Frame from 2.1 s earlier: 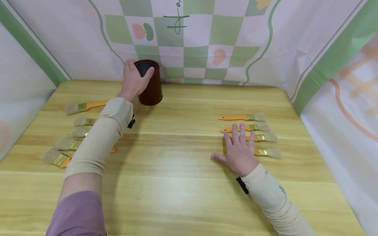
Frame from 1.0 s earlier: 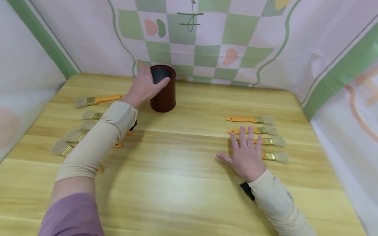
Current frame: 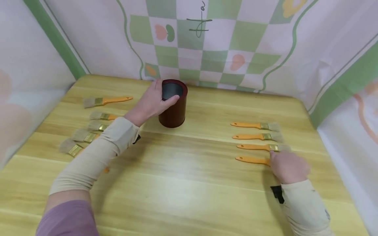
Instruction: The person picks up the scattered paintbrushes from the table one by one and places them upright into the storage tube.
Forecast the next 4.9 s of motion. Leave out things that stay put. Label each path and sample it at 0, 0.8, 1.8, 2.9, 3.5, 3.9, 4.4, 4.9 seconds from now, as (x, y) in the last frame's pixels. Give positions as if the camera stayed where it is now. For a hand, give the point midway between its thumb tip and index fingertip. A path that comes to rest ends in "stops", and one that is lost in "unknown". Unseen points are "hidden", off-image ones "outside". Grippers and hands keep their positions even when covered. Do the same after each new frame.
dark red storage tube: (172, 104) (173, 105) (175, 116) (179, 128) stops
orange-handled paintbrush: (265, 161) (268, 160) (273, 172) (286, 179) (292, 185) (302, 170) (306, 119) (268, 105)
left hand: (179, 88) (179, 90) (181, 101) (186, 113) stops

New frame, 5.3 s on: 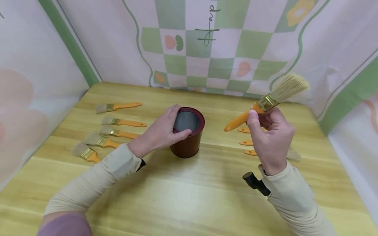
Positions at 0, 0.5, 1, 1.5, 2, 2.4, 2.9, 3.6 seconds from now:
orange-handled paintbrush: (263, 105) (255, 104) (235, 101) (207, 108) (192, 124) stops
orange-handled paintbrush: (254, 153) (254, 153) (254, 153) (254, 153) (254, 153) (254, 153) (254, 153) (261, 150)
right hand: (259, 109) (251, 109) (231, 106) (209, 115) (217, 123) (238, 135) (241, 139) (267, 157)

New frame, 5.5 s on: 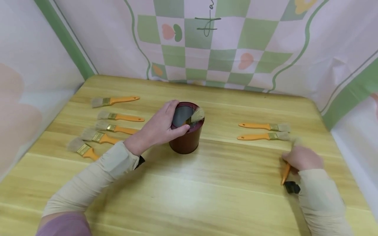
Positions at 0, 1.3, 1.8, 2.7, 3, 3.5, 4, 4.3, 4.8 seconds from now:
orange-handled paintbrush: (289, 164) (279, 125) (262, 116) (239, 107) (239, 107) (237, 98) (213, 93) (202, 101) (190, 117)
right hand: (295, 159) (284, 129) (266, 123) (238, 113) (236, 112) (231, 102) (210, 98) (204, 95) (218, 93)

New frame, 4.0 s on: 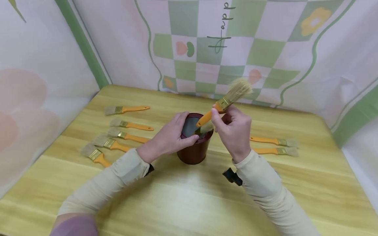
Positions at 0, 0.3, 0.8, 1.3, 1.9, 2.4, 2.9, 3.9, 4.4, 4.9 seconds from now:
orange-handled paintbrush: (222, 105) (210, 111) (198, 126) stops
orange-handled paintbrush: (273, 151) (273, 151) (273, 151) (273, 151) (273, 151) (273, 151) (273, 151) (263, 151) (261, 151) (266, 152)
right hand: (220, 109) (214, 107) (227, 105) (223, 116) (239, 128) (256, 131) (262, 140) (278, 157) (278, 148) unknown

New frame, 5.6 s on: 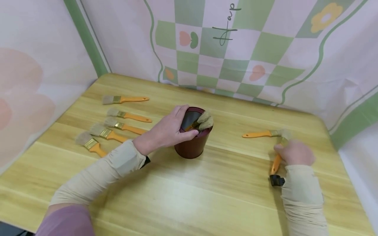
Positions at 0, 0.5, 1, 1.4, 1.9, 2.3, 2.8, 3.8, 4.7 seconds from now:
orange-handled paintbrush: (279, 153) (283, 130) (280, 113) (262, 113) (239, 107) (233, 100) (216, 91) (203, 123) (203, 123)
right hand: (289, 151) (289, 132) (284, 118) (262, 120) (237, 115) (233, 109) (218, 100) (221, 102) (274, 122)

